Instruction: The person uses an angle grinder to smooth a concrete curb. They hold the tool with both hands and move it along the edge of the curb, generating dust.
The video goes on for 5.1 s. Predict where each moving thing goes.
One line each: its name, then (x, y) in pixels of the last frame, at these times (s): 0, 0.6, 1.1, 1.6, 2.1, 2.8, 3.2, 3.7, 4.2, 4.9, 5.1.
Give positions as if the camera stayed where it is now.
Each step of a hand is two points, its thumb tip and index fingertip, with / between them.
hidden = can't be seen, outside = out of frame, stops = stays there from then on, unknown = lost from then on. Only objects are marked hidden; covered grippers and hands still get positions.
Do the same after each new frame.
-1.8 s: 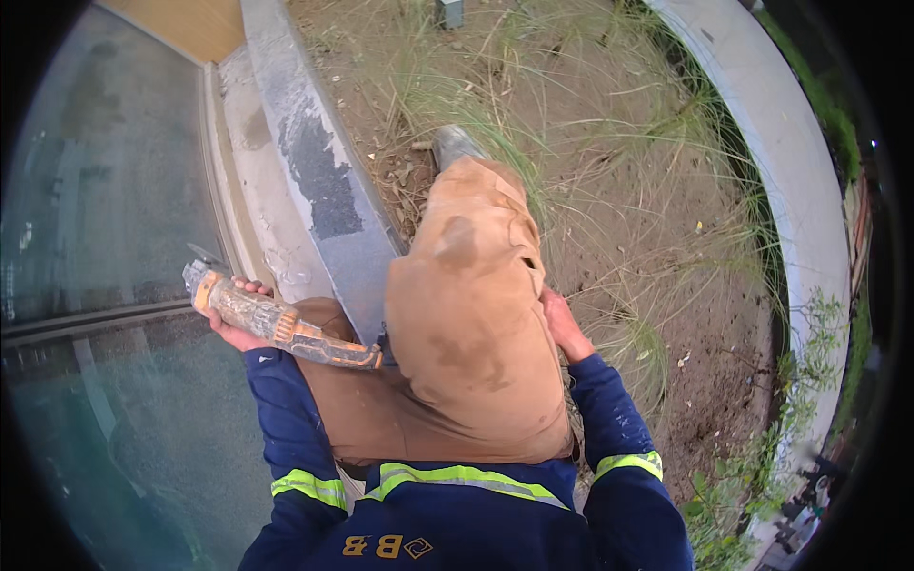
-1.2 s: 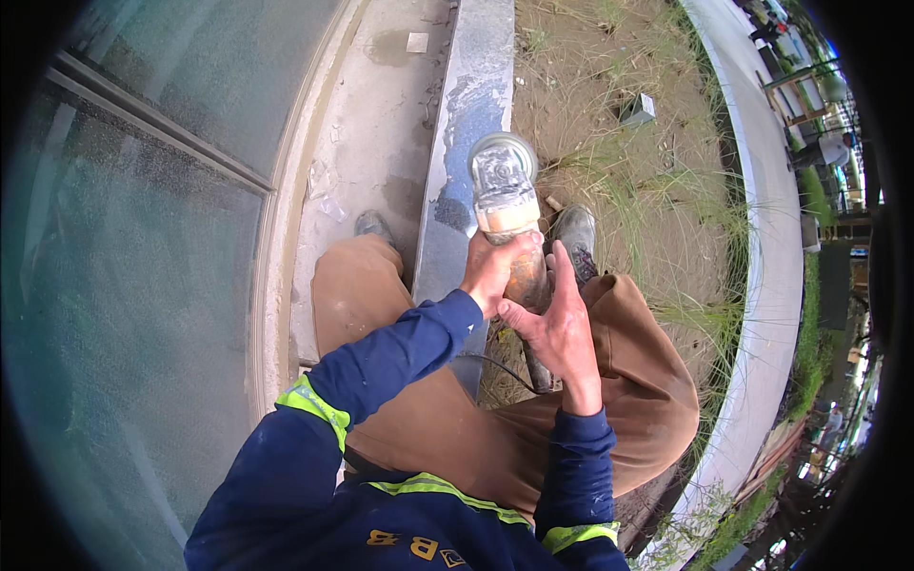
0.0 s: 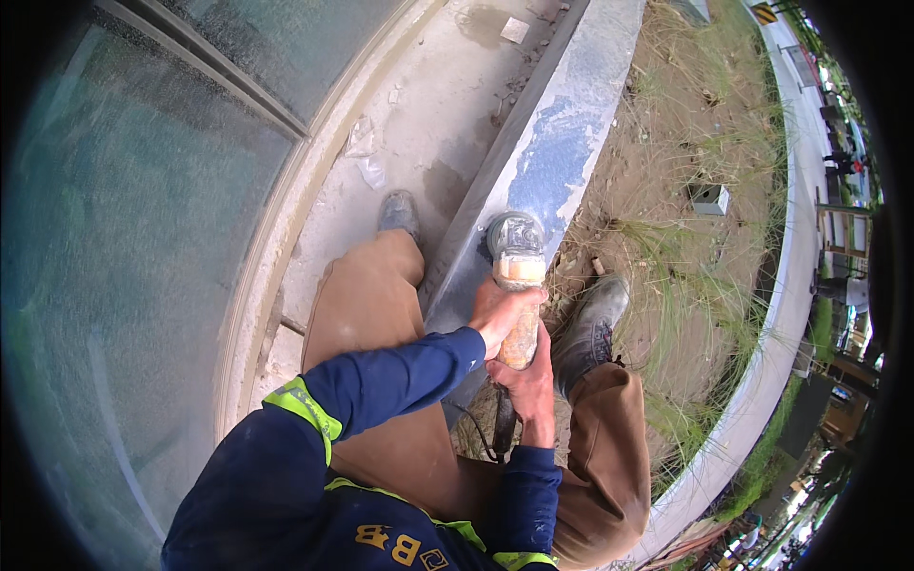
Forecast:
orange corded angle grinder: (518, 303) (506, 299) (509, 294) (502, 287) (509, 288) (512, 281) (518, 281) (516, 280) (521, 284) stops
left hand: (542, 291)/(535, 281) (531, 288)/(514, 275) (531, 287)/(506, 269) (526, 280)/(508, 267) (532, 282)/(514, 264) (537, 274)/(514, 259) (540, 275)/(518, 258) (541, 274)/(517, 259) (543, 277)/(517, 261) (545, 280)/(520, 265) (547, 281)/(524, 265)
right hand: (487, 362)/(527, 314) (481, 357)/(521, 314) (468, 342)/(518, 308) (469, 342)/(519, 303) (477, 339)/(525, 303) (477, 336)/(524, 301) (479, 333)/(526, 300) (480, 338)/(522, 302) (487, 338)/(531, 301) stops

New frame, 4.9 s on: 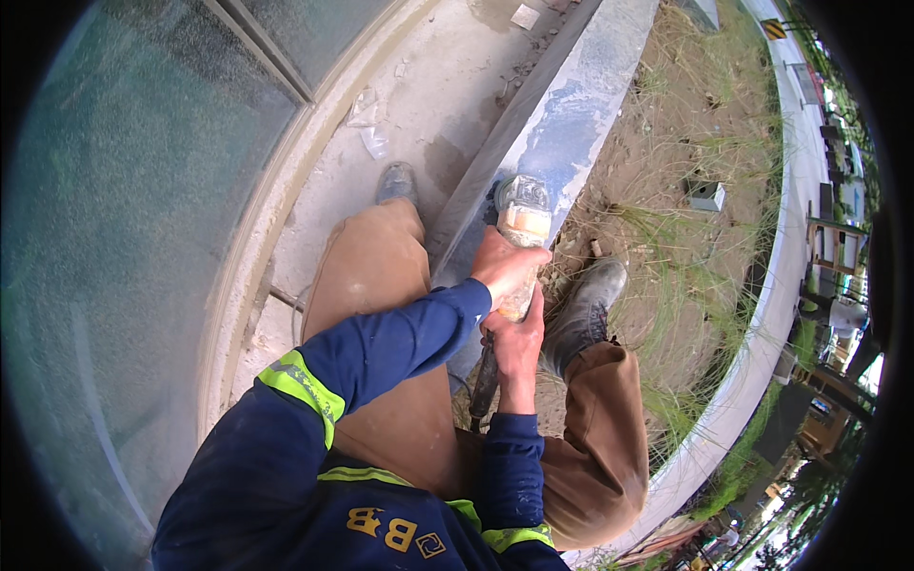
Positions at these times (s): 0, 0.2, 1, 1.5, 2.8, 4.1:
orange corded angle grinder: (520, 260) (524, 260) (520, 260) (522, 258) (531, 249) (528, 243)
left hand: (546, 253)/(521, 239) (548, 255)/(524, 239) (545, 254)/(525, 241) (546, 250)/(519, 235) (555, 243)/(532, 229) (553, 235)/(524, 222)
right hand: (487, 316)/(527, 280) (488, 312)/(532, 280) (484, 316)/(526, 281) (487, 314)/(531, 282) (492, 296)/(539, 269) (492, 294)/(537, 263)

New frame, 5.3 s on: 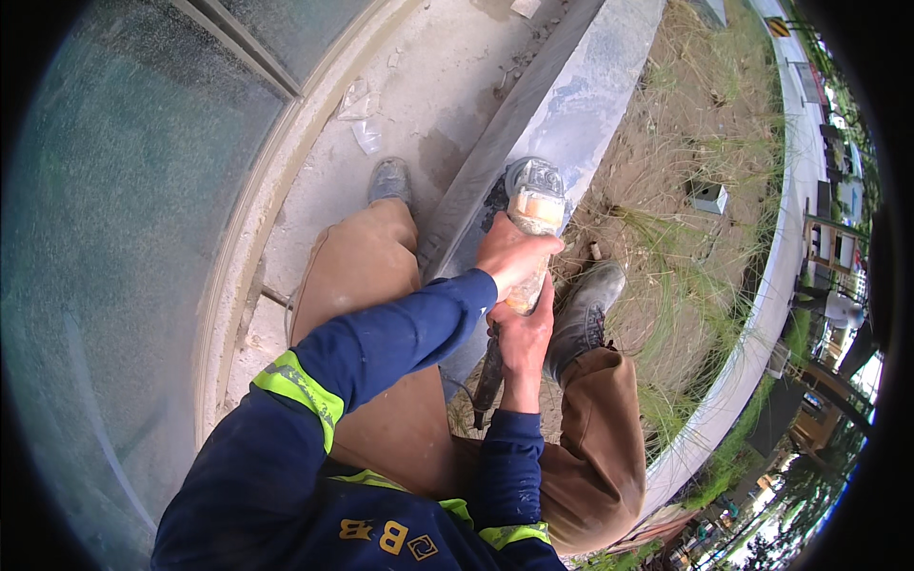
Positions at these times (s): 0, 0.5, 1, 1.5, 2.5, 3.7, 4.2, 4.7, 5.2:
orange corded angle grinder: (531, 248) (538, 237) (540, 230) (544, 220) (550, 211) (544, 212) (540, 223) (541, 220) (533, 230)
left hand: (555, 243)/(529, 225) (563, 232)/(536, 216) (566, 224)/(540, 208) (570, 214)/(543, 198) (575, 204)/(545, 186) (571, 207)/(542, 190) (565, 217)/(542, 200) (563, 213)/(543, 200) (561, 226)/(531, 209)
right hand: (491, 303)/(539, 272) (503, 291)/(550, 254) (503, 283)/(548, 252) (510, 274)/(554, 241) (516, 262)/(557, 230) (513, 268)/(552, 231) (502, 274)/(547, 243) (502, 272)/(544, 239) (498, 284)/(540, 250)

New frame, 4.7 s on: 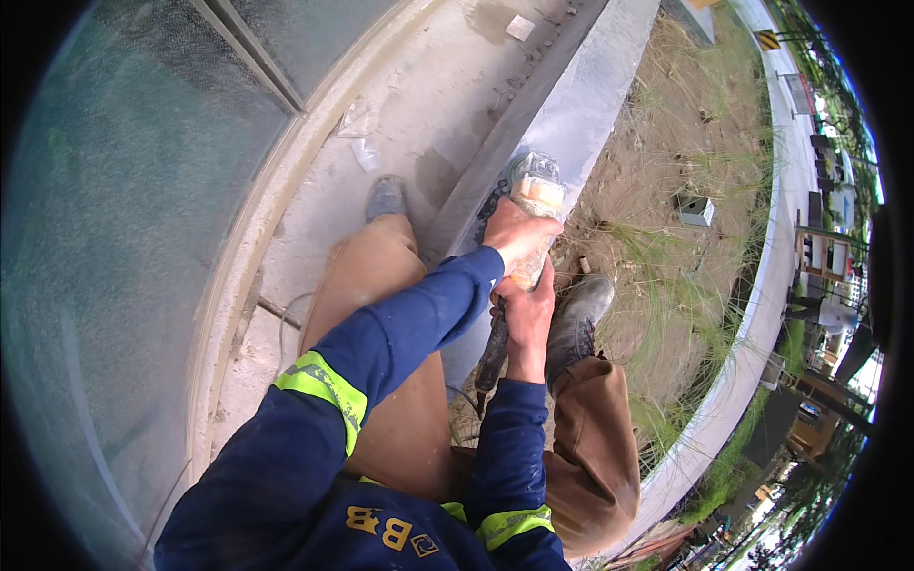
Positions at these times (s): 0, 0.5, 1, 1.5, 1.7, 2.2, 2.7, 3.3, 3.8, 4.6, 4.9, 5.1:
orange corded angle grinder: (533, 233) (525, 243) (523, 251) (515, 257) (518, 264) (522, 255) (532, 245) (534, 239) (540, 233) (549, 220) stops
left hand: (553, 226)/(535, 215) (552, 239)/(524, 224) (548, 246)/(519, 231) (537, 250)/(507, 236) (539, 257)/(520, 241) (544, 249)/(515, 236) (552, 240)/(528, 227) (554, 232)/(525, 219) (563, 228)/(532, 214) (571, 215)/(542, 201) (571, 212)/(541, 198) (570, 209)/(549, 197)
right hand: (495, 281)/(536, 251) (492, 293)/(532, 262) (484, 299)/(531, 270) (479, 308)/(525, 277) (481, 311)/(528, 281) (485, 308)/(532, 275) (494, 296)/(539, 265) (495, 287)/(540, 259) (506, 280)/(548, 250) (514, 265)/(556, 238) (514, 262)/(556, 234) (515, 258)/(556, 230)

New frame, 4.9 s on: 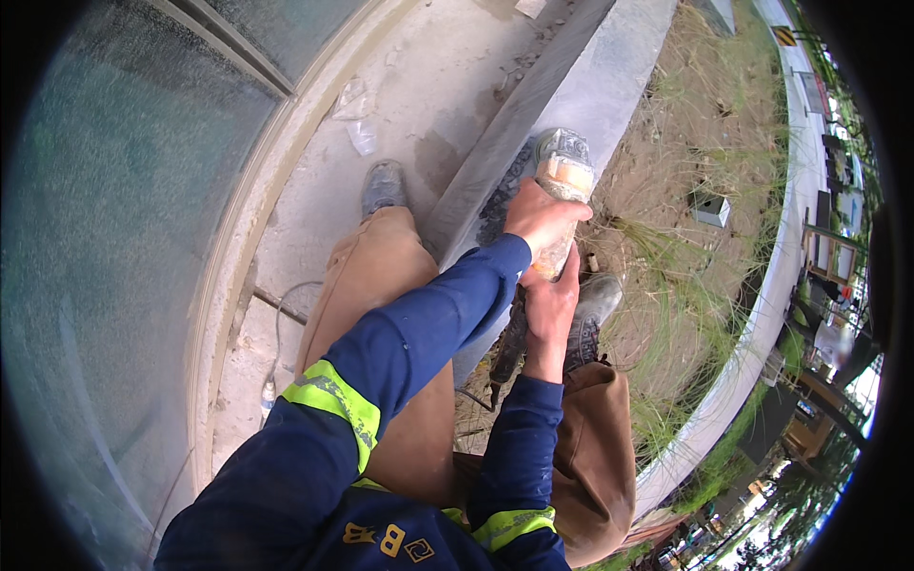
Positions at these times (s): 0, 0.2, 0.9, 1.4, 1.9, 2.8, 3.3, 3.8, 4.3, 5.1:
orange corded angle grinder: (558, 216) (558, 211) (573, 193) (565, 182) (575, 182) (582, 179) (566, 191) (567, 193) (567, 200) (561, 192)
left hand: (583, 211)/(550, 193) (581, 208)/(559, 192) (599, 191)/(579, 176) (591, 182)/(563, 163) (600, 181)/(569, 160) (601, 177)/(575, 160) (594, 189)/(573, 172) (591, 192)/(575, 178) (590, 201)/(570, 186) (587, 191)/(567, 181)
right hand: (519, 267)/(565, 235) (520, 262)/(565, 231) (529, 231)/(576, 212) (529, 224)/(573, 205) (533, 218)/(578, 199) (540, 215)/(584, 199) (531, 234)/(573, 212) (527, 240)/(568, 216) stops

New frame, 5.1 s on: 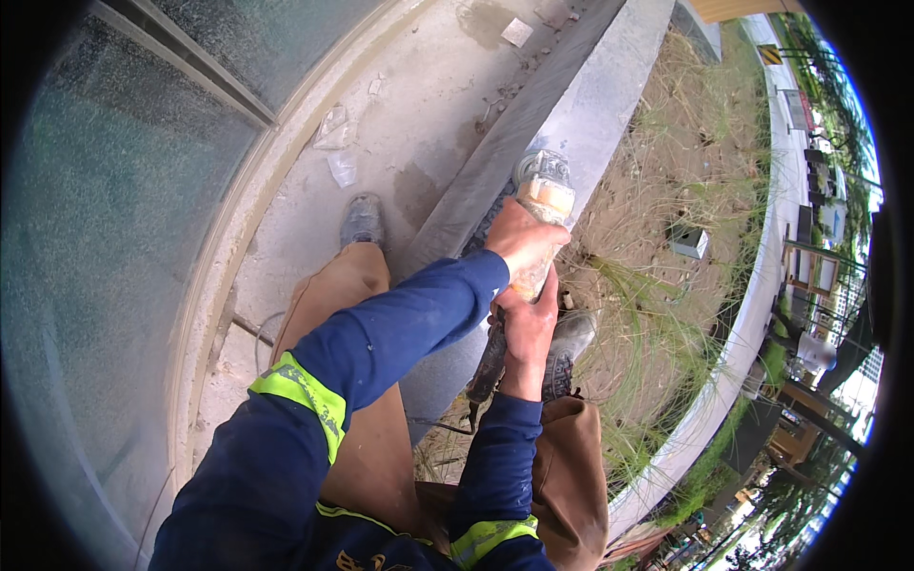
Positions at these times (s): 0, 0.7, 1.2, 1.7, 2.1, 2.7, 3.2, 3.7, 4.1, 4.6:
orange corded angle grinder: (537, 237) (534, 246) (536, 257) (530, 257) (530, 244) (540, 234) (558, 222) (560, 217) (563, 201) (576, 185)
left hand: (563, 236)/(544, 223) (558, 245)/(541, 232) (560, 254)/(537, 235) (556, 257)/(539, 240) (555, 245)/(537, 228) (568, 237)/(538, 219) (583, 221)/(549, 204) (584, 215)/(548, 195) (591, 200)/(566, 187) (601, 197)/(557, 161)
right hand: (498, 287)/(542, 258) (493, 297)/(538, 266) (490, 301)/(538, 272) (487, 307)/(533, 276) (493, 295)/(537, 265) (503, 283)/(549, 254) (517, 262)/(556, 240) (523, 260)/(564, 236) (527, 240)/(563, 219) (547, 222)/(584, 200)

